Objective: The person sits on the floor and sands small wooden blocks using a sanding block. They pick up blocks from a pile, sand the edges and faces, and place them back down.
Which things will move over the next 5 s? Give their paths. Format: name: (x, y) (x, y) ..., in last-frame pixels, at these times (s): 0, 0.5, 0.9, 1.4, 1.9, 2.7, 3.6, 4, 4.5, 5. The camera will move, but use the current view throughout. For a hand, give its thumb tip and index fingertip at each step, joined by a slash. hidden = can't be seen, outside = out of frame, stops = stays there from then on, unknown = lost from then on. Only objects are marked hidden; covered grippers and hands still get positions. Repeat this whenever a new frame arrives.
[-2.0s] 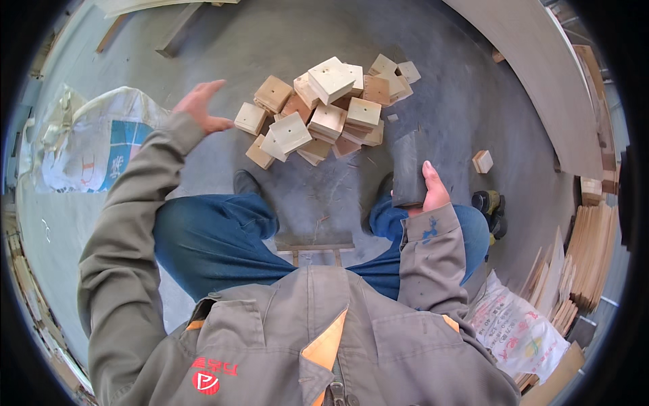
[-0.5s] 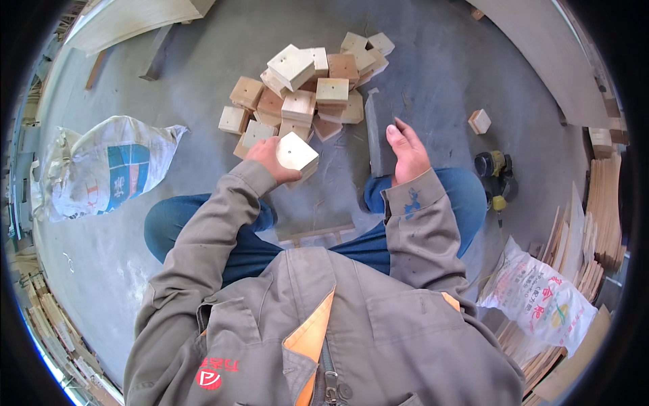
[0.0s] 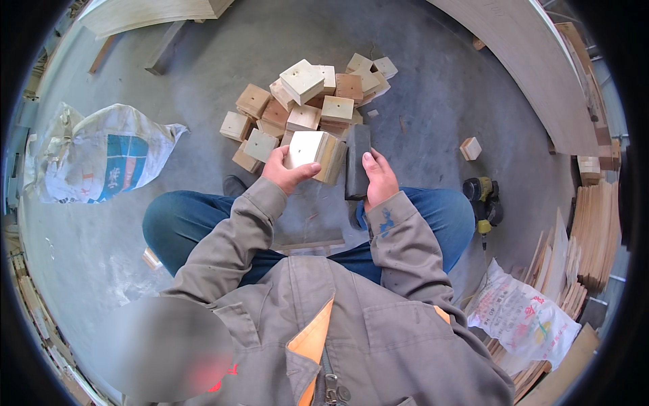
dark gray sanding block: (357, 161) (360, 161) (358, 160) (362, 155) (331, 163) (340, 136) (353, 133) (364, 142) (345, 159) (344, 167)
pale plywood block with hole: (315, 156) (327, 154) (324, 156) (311, 149) (303, 145) (307, 140) (318, 149) (324, 157) (313, 148) (310, 145)
left hand: (315, 163)/(297, 149) (311, 155)/(305, 144) (312, 160)/(316, 143) (303, 145)/(305, 141) (300, 145)/(306, 138) (304, 147)/(297, 128) (316, 161)/(304, 131) (314, 169)/(311, 135) (304, 148)/(301, 133) (310, 153)/(306, 134)
right hand: (368, 153)/(362, 146) (373, 150)/(360, 146) (369, 149)/(355, 146) (371, 147)/(370, 140) (324, 176)/(347, 141) (339, 134)/(349, 116) (350, 139)/(360, 122) (375, 135)/(373, 122) (348, 154)/(352, 139) (339, 173)/(359, 147)

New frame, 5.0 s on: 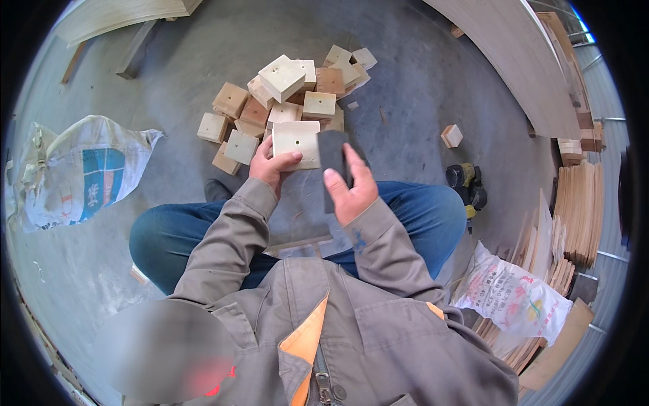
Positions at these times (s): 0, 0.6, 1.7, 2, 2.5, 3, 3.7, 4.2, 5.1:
dark gray sanding block: (334, 167) (326, 175) (367, 117) (350, 143) (334, 156) (338, 170) (333, 160) (348, 148) (340, 143)
pale plywood block with hole: (296, 145) (296, 146) (314, 160) (309, 159) (297, 153) (299, 152) (299, 154) (279, 139) (298, 144)
left hand: (297, 155)/(290, 134) (297, 155)/(286, 136) (308, 173)/(310, 141) (300, 168)/(288, 130) (288, 147)/(283, 135) (305, 158)/(274, 127) (304, 163)/(279, 131) (272, 135)/(273, 128) (276, 137)/(289, 139)
right hand: (329, 175)/(347, 146) (320, 185)/(339, 151) (365, 117)/(373, 102) (352, 141)/(351, 123) (338, 156)/(339, 134) (338, 173)/(348, 145) (334, 162)/(346, 137) (351, 140)/(352, 130) (341, 141)/(347, 123)

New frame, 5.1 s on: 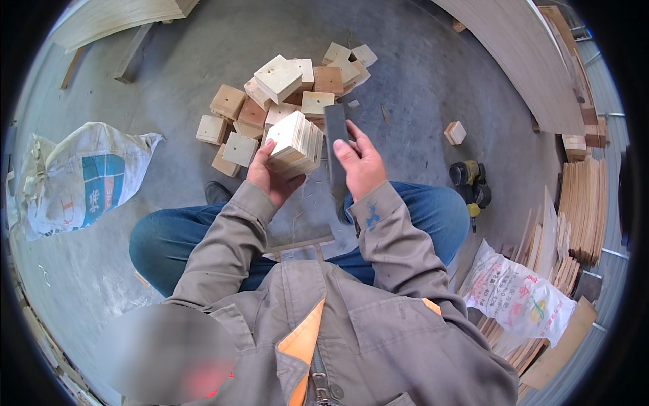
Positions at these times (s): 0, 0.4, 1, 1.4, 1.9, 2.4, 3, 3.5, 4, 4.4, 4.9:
dark gray sanding block: (337, 145) (321, 121) (322, 117) (301, 166) (300, 167) (361, 122) (347, 148) (354, 138) (349, 138) (305, 145) (291, 173)
pale plywood block with hole: (294, 146) (300, 155) (300, 154) (288, 142) (290, 143) (307, 150) (302, 145) (309, 159) (301, 150) (282, 145) (277, 140)
left hand: (271, 140)/(286, 141) (277, 149)/(294, 148) (274, 149)/(294, 146) (265, 147)/(292, 143) (267, 146)/(295, 143) (272, 143)/(305, 140) (281, 152)/(295, 145) (294, 156)/(305, 148) (278, 144)/(299, 140) (268, 144)/(288, 141) (257, 141)/(283, 137)
right hand: (337, 143)/(344, 124) (316, 136)/(330, 110) (314, 137)/(329, 108) (299, 191)/(309, 152) (301, 194)/(309, 153) (360, 120)/(372, 104) (354, 141)/(354, 127) (366, 131)/(362, 122) (348, 137)/(361, 120) (303, 167)/(316, 132) (291, 198)/(301, 159)

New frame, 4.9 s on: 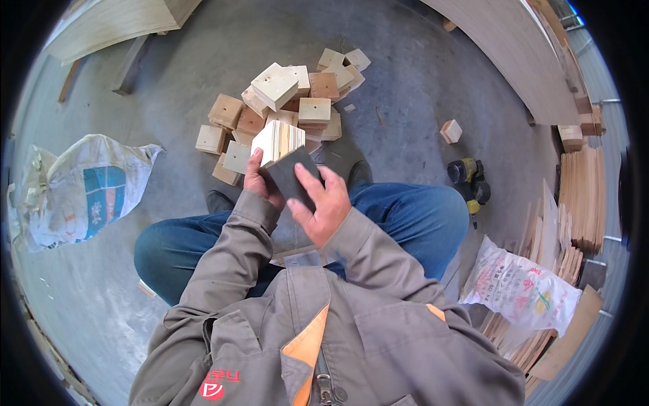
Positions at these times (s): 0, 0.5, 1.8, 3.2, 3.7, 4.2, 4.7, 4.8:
dark gray sanding block: (293, 178) (292, 179) (318, 135) (297, 167) (356, 132) (323, 130) (307, 148) (327, 130)
pale plywood block with hole: (278, 146) (278, 148) (288, 158) (279, 149) (299, 161) (289, 152) (283, 153) (295, 156)
left hand: (258, 148)/(283, 143) (259, 150)/(282, 145) (269, 155)/(287, 151) (261, 153)/(287, 147) (268, 151)/(297, 142) (263, 148)/(285, 142) (267, 150)/(285, 145) (274, 151)/(292, 146)
right hand: (294, 202)/(302, 164) (295, 204)/(303, 165) (310, 154)/(322, 125) (297, 190)/(306, 153) (351, 130)/(366, 111) (320, 144)/(334, 115) (307, 171)/(317, 136) (325, 145)/(338, 117)

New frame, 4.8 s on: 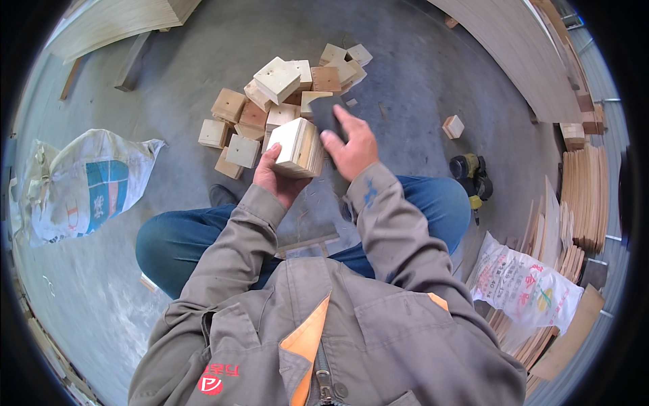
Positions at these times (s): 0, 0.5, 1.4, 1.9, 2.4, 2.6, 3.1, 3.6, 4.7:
dark gray sanding block: (329, 122) (337, 142) (352, 138) (357, 135) (317, 146) (318, 145) (379, 125) (461, 102) (448, 112)
pale plywood block with hole: (296, 148) (294, 141) (320, 149) (312, 152) (294, 144) (292, 143) (302, 138) (164, 103) (176, 241)
left hand: (275, 143)/(293, 138) (270, 143)/(291, 136) (308, 160)/(303, 140) (307, 161)/(296, 154) (295, 155)/(290, 154) (294, 155)/(288, 153) (289, 149)/(291, 143) (153, 131)/(155, 126) (182, 243)/(169, 248)
right hand: (326, 137)/(339, 109) (344, 134)/(345, 123) (366, 126)/(351, 122) (363, 125)/(363, 118) (316, 172)/(323, 137) (318, 168)/(323, 134) (374, 130)/(393, 109) (460, 108)/(469, 100) (446, 115)/(454, 105)

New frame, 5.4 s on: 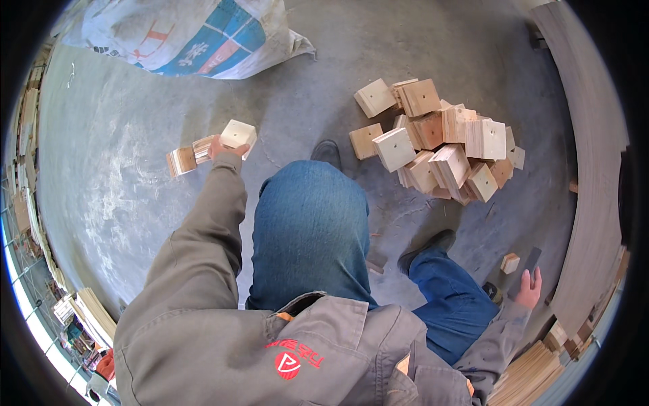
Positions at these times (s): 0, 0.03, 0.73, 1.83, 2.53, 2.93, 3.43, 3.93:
dark gray sanding block: (529, 267) (530, 267) (527, 271) (524, 265) (526, 267) (528, 274) (528, 269) (509, 259)
pale plywood block with hole: (238, 138) (239, 137) (241, 135) (239, 123) hidden hidden hidden (242, 277)
cream plywood block with hole: (486, 139) (486, 139) (486, 139) (486, 139) (486, 139) (486, 139) (482, 147) (463, 231)
left hand: (247, 147)/(219, 136) (247, 146)/(219, 135) (233, 146)/(223, 148) (240, 123)/(232, 124) (472, 117)/(486, 63) (473, 153)/(490, 110) (480, 156)/(469, 107) (459, 244)/(456, 205)
right hand: (528, 273)/(537, 267) (528, 273)/(536, 267) (524, 268)/(533, 261) (518, 270)/(533, 261) (523, 275)/(541, 265) (523, 282)/(541, 270) (522, 278)/(542, 266) (511, 268)/(521, 248)

